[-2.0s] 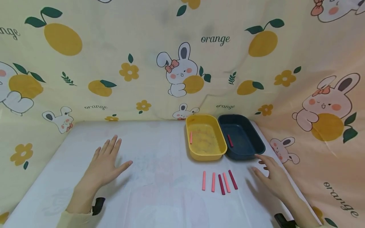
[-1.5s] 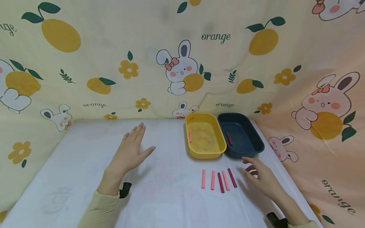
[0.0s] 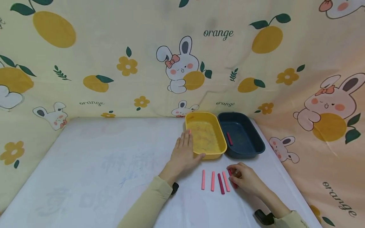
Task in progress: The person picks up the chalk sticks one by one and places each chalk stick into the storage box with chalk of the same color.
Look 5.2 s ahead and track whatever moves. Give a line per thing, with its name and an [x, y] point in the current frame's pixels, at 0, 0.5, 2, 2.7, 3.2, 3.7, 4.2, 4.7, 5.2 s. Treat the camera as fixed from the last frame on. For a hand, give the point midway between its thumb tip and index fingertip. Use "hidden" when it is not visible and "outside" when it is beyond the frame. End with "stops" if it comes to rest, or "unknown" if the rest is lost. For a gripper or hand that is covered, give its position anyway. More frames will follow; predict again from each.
dark red chalk stick: [233, 179] [233, 178] [242, 139] [240, 132] [235, 134] [234, 137] stops
right hand: [231, 174] [232, 172] [244, 134] [242, 127] [237, 131] [236, 133] [236, 134] [238, 132] [242, 135]

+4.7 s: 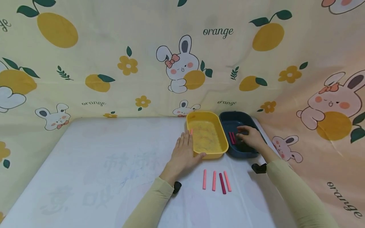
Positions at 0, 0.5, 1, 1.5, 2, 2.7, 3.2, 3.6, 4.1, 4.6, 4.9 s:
pink chalk stick: [228, 181] [228, 181] [228, 181] [228, 181] [228, 181] [228, 181] [228, 181] [230, 180] [230, 173] [226, 154] [220, 147]
right hand: [240, 131] [243, 135] [240, 155] [230, 168] [228, 172] [226, 174] [228, 175] [230, 174] [231, 164] [228, 148] [223, 140]

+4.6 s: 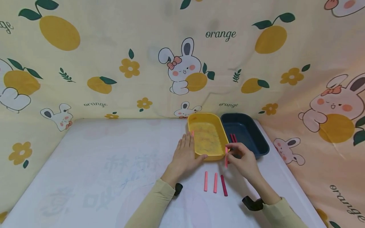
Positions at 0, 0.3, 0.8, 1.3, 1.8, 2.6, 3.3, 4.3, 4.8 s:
pink chalk stick: [226, 157] [221, 149] [211, 136] [204, 132] [202, 133] [200, 137] stops
right hand: [229, 150] [224, 142] [215, 130] [208, 126] [205, 127] [202, 131] [203, 132] [209, 132] [222, 141]

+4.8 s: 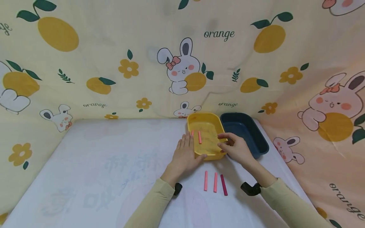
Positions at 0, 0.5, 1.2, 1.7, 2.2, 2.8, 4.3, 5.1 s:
dark red chalk stick: [224, 185] [224, 185] [224, 185] [224, 185] [223, 185] [224, 185] [242, 143] [243, 135]
right hand: [222, 140] [231, 160] [225, 176] [223, 179] [222, 180] [224, 178] [245, 136] [245, 129]

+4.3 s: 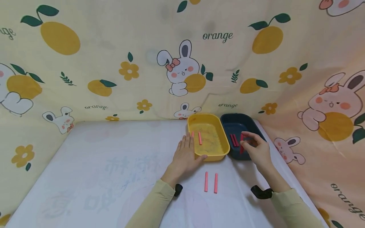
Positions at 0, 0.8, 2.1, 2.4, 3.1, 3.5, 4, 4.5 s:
dark red chalk stick: [242, 144] [243, 135] [240, 140] stops
right hand: [245, 136] [245, 129] [243, 135] [243, 135] [243, 133] [240, 142] [228, 165] [219, 175]

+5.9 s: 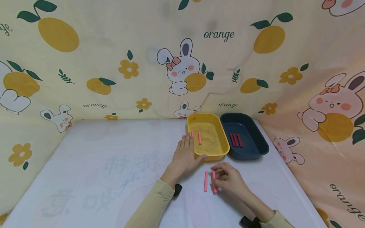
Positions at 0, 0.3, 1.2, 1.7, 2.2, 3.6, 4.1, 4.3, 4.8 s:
pink chalk stick: [214, 182] [215, 175] [217, 150] [211, 142] [205, 135] [202, 138] stops
right hand: [216, 175] [217, 169] [220, 144] [215, 136] [209, 131] [206, 133] [209, 134] [211, 135] [220, 149]

